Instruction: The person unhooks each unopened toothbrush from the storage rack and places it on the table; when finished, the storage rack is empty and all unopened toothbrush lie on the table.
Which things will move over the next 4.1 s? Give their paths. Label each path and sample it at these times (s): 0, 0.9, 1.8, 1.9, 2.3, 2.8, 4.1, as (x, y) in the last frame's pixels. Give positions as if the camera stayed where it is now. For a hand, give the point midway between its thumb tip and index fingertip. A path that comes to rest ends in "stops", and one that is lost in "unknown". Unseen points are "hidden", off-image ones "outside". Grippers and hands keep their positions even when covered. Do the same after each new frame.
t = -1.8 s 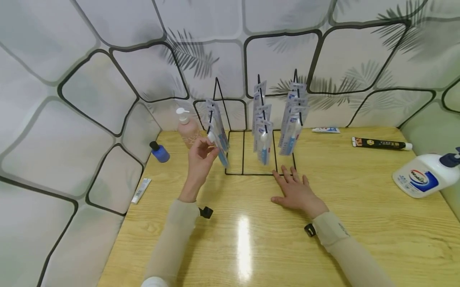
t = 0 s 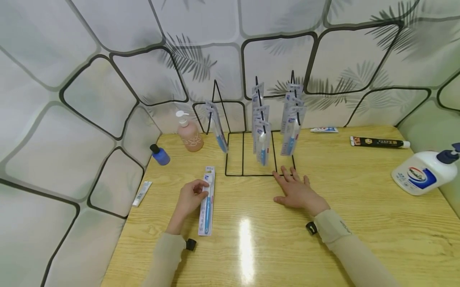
packaged blue toothbrush: (207, 201) (174, 201) (173, 201) (174, 202) (173, 178) stops
packaged blue toothbrush: (218, 132) (218, 132) (218, 132) (218, 132) (218, 132) (218, 132) (227, 139)
left hand: (209, 189) (173, 190) (172, 186) (176, 180) (203, 151) (213, 134) (226, 140)

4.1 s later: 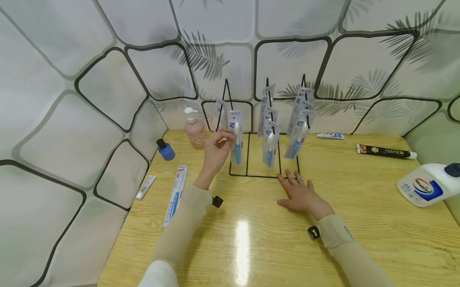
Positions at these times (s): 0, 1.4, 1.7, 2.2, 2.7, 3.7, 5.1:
packaged blue toothbrush: (236, 138) (199, 193) (192, 197) stops
packaged purple toothbrush: (224, 116) (224, 116) (224, 116) (224, 116) (224, 116) (224, 116) (238, 128)
left hand: (234, 140) (199, 182) (193, 184) (190, 185) (189, 186) (212, 151) (233, 129)

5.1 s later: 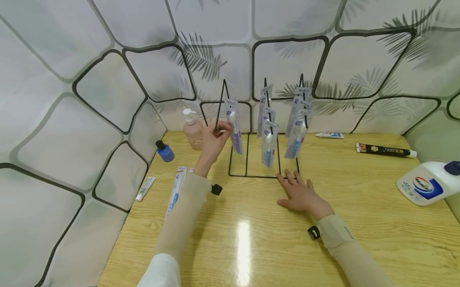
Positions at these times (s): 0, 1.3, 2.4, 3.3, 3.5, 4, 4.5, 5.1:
packaged purple toothbrush: (234, 128) (209, 189) (201, 199) (202, 191) stops
left hand: (231, 130) (207, 182) (200, 189) (225, 176) (243, 177) (253, 183) stops

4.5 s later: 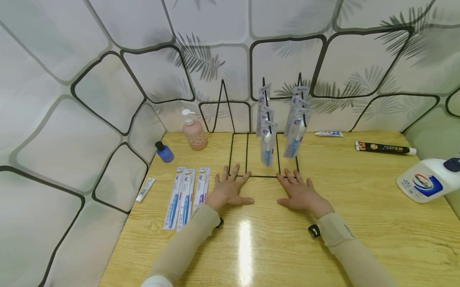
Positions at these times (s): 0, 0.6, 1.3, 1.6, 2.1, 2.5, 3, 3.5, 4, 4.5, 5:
packaged blue toothbrush: (268, 144) (268, 144) (268, 144) (268, 144) (269, 145) (281, 149) (307, 167) (320, 190) (320, 201) (319, 203) (318, 205)

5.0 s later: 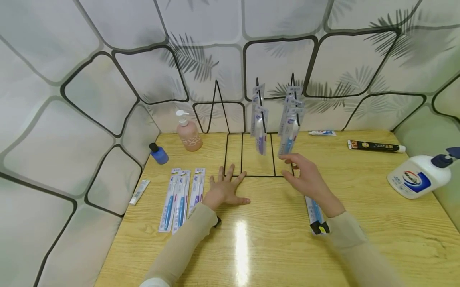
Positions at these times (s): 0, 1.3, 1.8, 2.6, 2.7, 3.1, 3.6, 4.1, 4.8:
packaged purple toothbrush: (261, 132) (263, 132) (272, 139) (318, 174) (322, 179) (329, 195) (325, 200) (325, 201) (316, 193)
right hand: (280, 164) (260, 145) (270, 153) (320, 172) (324, 174) (328, 183) (323, 187) (325, 189) (292, 177)

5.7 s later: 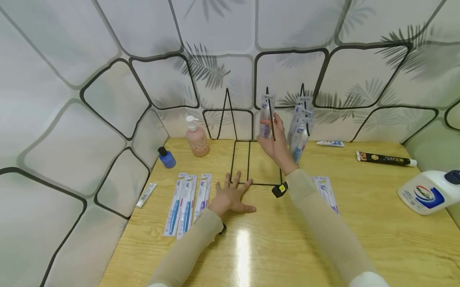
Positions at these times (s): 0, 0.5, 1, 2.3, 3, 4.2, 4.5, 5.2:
packaged purple toothbrush: (267, 118) (268, 123) (277, 142) (348, 208) (348, 212) (342, 185) stops
packaged blue toothbrush: (300, 143) (300, 143) (300, 143) (300, 143) (300, 143) (297, 148) (294, 148) (330, 163)
right hand: (258, 130) (261, 131) (270, 150) (345, 194) (345, 199) (298, 154) (297, 150) (333, 162)

